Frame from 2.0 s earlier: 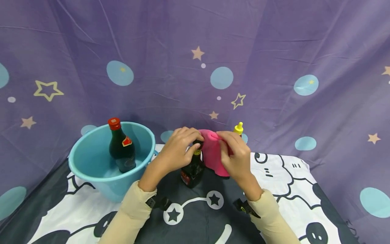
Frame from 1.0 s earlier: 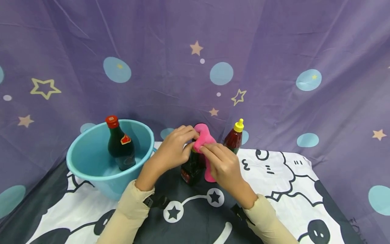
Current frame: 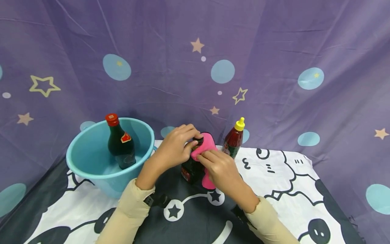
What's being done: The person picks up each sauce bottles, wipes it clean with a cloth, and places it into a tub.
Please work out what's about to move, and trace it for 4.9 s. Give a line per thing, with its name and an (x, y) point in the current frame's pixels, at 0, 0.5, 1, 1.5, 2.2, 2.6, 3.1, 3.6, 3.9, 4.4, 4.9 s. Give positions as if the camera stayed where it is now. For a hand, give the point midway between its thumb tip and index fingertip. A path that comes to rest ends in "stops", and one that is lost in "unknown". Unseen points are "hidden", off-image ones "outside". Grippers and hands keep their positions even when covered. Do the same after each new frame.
pink cloth: (207, 148) (206, 152) (206, 154) (206, 155) (208, 158) (208, 159) (210, 161) (211, 163) (209, 171) (216, 154) (205, 147)
right hand: (197, 158) (195, 164) (195, 168) (196, 169) (197, 172) (199, 174) (200, 180) (201, 181) (207, 169) (216, 144) (202, 144)

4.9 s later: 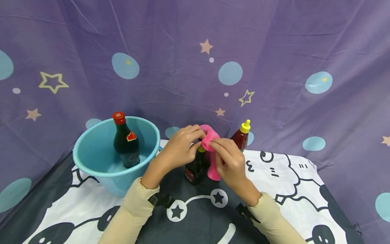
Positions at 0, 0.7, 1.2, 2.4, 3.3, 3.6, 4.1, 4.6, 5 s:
pink cloth: (211, 148) (212, 143) (212, 144) (211, 151) (211, 154) (211, 155) stops
right hand: (208, 145) (206, 148) (204, 153) (199, 164) (201, 171) (202, 171) (202, 174) stops

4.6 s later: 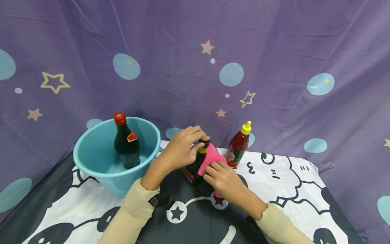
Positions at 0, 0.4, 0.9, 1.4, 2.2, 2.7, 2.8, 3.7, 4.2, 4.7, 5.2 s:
pink cloth: (212, 159) (212, 159) (213, 160) (213, 161) (214, 163) (217, 165) (217, 166) (216, 173) (227, 174) (228, 170) (228, 168)
right hand: (203, 176) (203, 176) (204, 177) (204, 178) (206, 180) (206, 184) (206, 183) (212, 175) (221, 162) (223, 156) (225, 153)

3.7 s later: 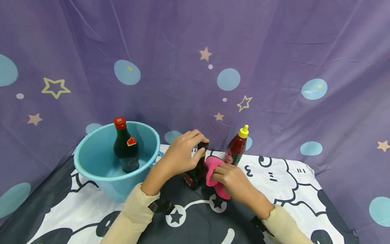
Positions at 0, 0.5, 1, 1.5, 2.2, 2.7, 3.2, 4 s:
pink cloth: (215, 176) (225, 176) (226, 173) (227, 171) (226, 162) (218, 151) (209, 146) (209, 151)
right hand: (211, 178) (219, 165) (221, 159) (223, 156) (226, 148) (220, 139) (200, 154) (199, 159)

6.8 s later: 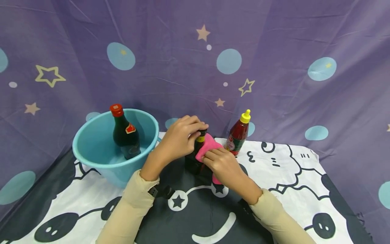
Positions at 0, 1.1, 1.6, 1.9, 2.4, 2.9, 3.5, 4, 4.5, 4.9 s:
pink cloth: (210, 146) (210, 148) (210, 149) (211, 151) (214, 154) (216, 157) (217, 169) (224, 149) (209, 140) (209, 134)
right hand: (200, 159) (204, 161) (204, 164) (205, 166) (204, 170) (207, 176) (212, 162) (224, 134) (203, 138) (200, 140)

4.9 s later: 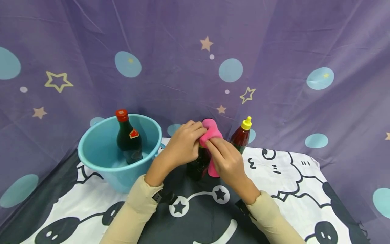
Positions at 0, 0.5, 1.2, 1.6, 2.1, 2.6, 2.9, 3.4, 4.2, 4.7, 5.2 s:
pink cloth: (211, 139) (212, 138) (213, 140) (213, 140) (214, 140) (214, 142) (213, 145) (213, 145) (212, 149) stops
right hand: (203, 144) (204, 146) (203, 149) (203, 149) (202, 151) (202, 154) (201, 158) (201, 160) (202, 163) (204, 164) (205, 166)

